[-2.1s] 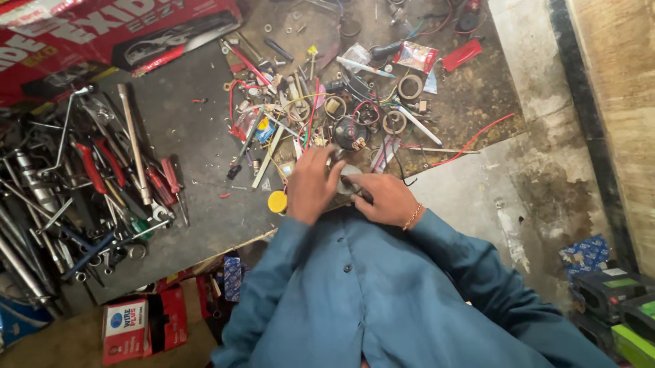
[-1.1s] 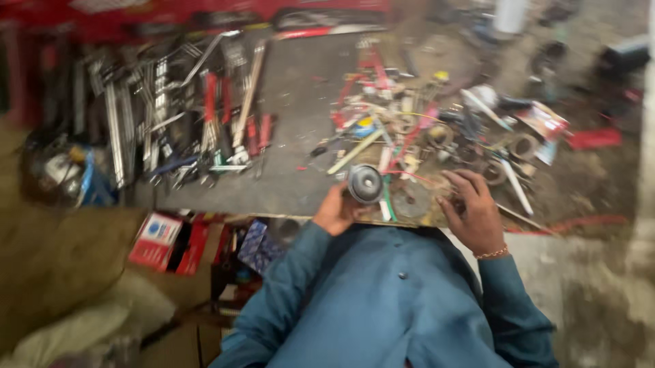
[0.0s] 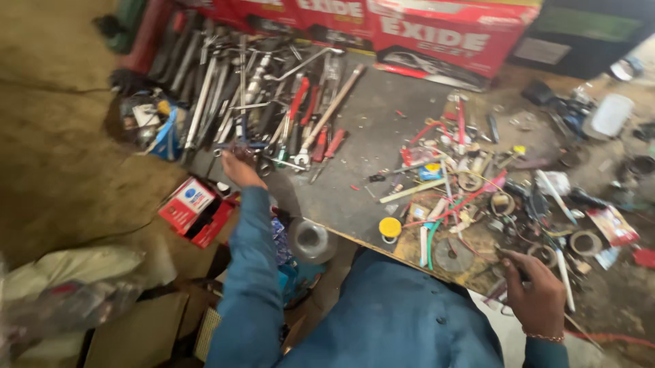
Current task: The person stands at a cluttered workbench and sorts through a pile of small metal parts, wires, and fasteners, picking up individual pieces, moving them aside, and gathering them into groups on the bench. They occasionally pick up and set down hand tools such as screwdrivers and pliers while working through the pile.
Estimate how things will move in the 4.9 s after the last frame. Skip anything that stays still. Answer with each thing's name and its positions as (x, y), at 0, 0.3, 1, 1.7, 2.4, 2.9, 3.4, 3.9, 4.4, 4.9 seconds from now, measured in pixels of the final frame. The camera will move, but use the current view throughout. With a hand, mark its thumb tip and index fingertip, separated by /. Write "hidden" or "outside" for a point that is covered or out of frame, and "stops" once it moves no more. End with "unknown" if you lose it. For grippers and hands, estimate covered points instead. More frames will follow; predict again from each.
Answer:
small jar with yellow lid: (389, 228) (389, 228) (389, 228) (389, 228) (389, 228) (429, 213) (439, 208) stops
black cylindrical part: outside outside outside (559, 176) (545, 193) stops
brown tape roll: (585, 243) (585, 243) (585, 243) (562, 240) (552, 259) stops
long red wire: outside outside outside outside outside outside outside outside outside (582, 300)
pile of wires and small parts: (476, 189) (476, 189) (476, 189) (477, 196) (482, 213) (485, 212) (489, 213) (494, 213) (497, 197) (497, 197)
left hand: (217, 146)/(229, 134) (332, 198)/(333, 190) (370, 208)/(364, 200) (447, 175)/(450, 147) (401, 258)/(394, 205) (427, 244)/(446, 184) (423, 263)/(429, 201) (447, 281)/(462, 224) (453, 276)/(466, 241) (546, 296)/(552, 293)
right hand: (508, 263)/(509, 252) (598, 294)/(606, 288) (620, 246)/(647, 235) (547, 180)/(564, 159) unknown

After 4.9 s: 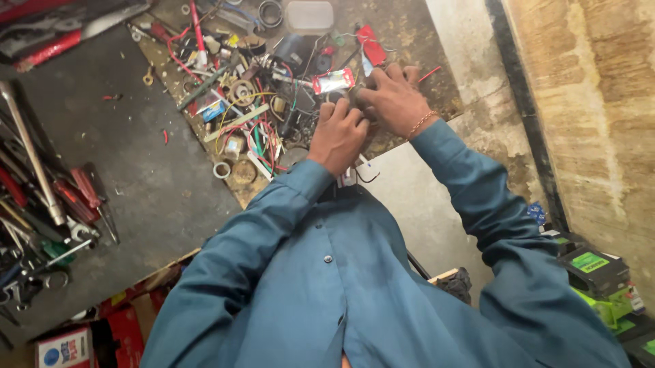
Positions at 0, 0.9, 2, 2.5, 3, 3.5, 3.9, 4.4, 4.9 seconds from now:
thin metal file: (381, 134) (381, 134) (434, 99) (414, 92) (212, 202) (210, 255) (145, 257) (39, 271) hidden
left hand: (361, 133)/(361, 126) (336, 114)/(332, 104) (350, 106)/(349, 102) (316, 118)/(314, 101) (196, 200)/(211, 180) (200, 240)/(210, 233) (147, 257)/(137, 245) (9, 279)/(40, 256) (12, 266)/outside
right hand: (371, 110)/(366, 100) (428, 82)/(431, 78) (440, 86)/(432, 76) (418, 68)/(404, 64) (225, 193)/(206, 174) (200, 196)/(194, 191) (213, 162)/(206, 143) (242, 200)/(232, 176) (279, 200)/(277, 177)

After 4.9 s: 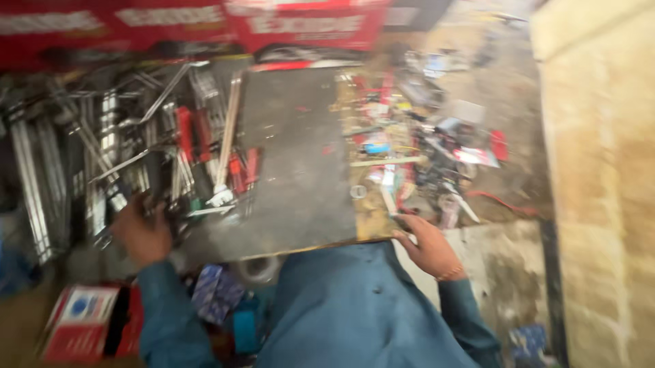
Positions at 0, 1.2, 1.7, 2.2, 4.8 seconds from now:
left hand: (151, 207)/(139, 199) (306, 198)/(299, 190) (357, 183)/(356, 175) (368, 174)/(373, 166) (343, 160)/(343, 151)
right hand: (396, 235)/(398, 217) (431, 119)/(433, 109) (410, 108)/(417, 98) (408, 147)/(416, 141) unknown

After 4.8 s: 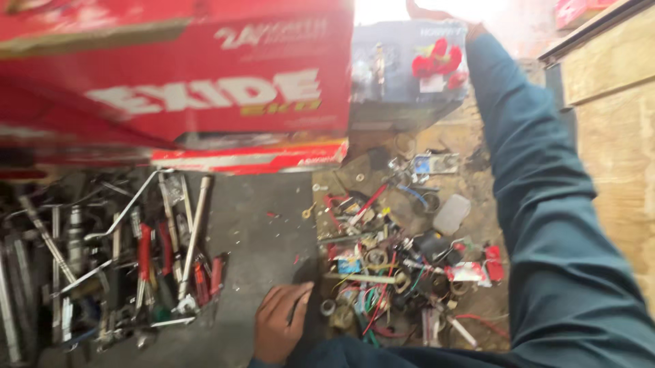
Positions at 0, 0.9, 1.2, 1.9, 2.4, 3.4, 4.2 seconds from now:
left hand: (306, 295)/(307, 284) (351, 219)/(344, 194) (343, 237)/(341, 217) (365, 222)/(356, 192) (354, 223)/(339, 192) (388, 342)/(391, 292) (381, 277)/(375, 250)

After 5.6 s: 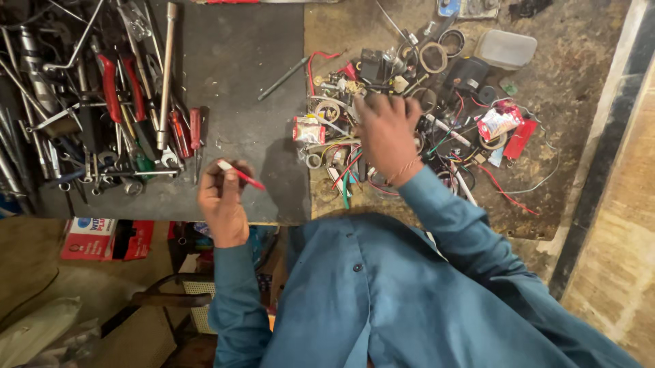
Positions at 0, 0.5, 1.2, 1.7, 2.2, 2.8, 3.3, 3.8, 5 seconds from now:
red pen with white cap: (242, 176) (257, 181) stops
black-handled tester screwdriver: hidden hidden hidden hidden hidden hidden hidden (422, 164) (547, 206)
pile of wires and small parts: (399, 107) (396, 111) (399, 124) stops
left hand: (232, 171)/(229, 163) (299, 151)/(292, 136) (347, 224)/(305, 171) (306, 214)/(300, 214) (115, 151)/(96, 145) (365, 144)/(371, 132) (419, 115)/(432, 98) (418, 122)/(426, 112) (411, 126)/(415, 113)
right hand: (360, 127)/(356, 106) (343, 127)/(360, 120) (328, 217)/(336, 204) (343, 218)/(343, 194) (514, 141)/(515, 132) (454, 158)/(453, 147) (481, 178)/(482, 169) (432, 177)/(437, 156) (527, 201)/(545, 183)

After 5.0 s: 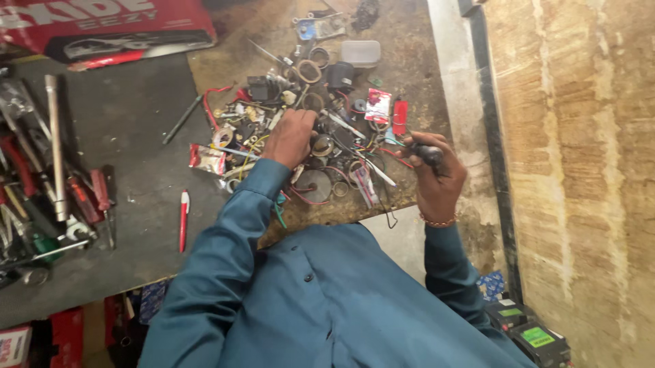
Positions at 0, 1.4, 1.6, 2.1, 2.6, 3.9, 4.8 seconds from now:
black-handled tester screwdriver: (426, 154) (63, 185) (63, 185) (63, 185) (89, 174) hidden hidden
left hand: (313, 133)/(312, 121) (30, 268)/(35, 268) (78, 221)/(76, 224) outside (117, 203)/(95, 195) unknown
right hand: (411, 156)/(417, 137) (288, 187)/(278, 168) (316, 177)/(311, 156) (314, 214)/(308, 192) (346, 209)/(343, 190) (289, 195)/(287, 176) (314, 224)/(315, 207)

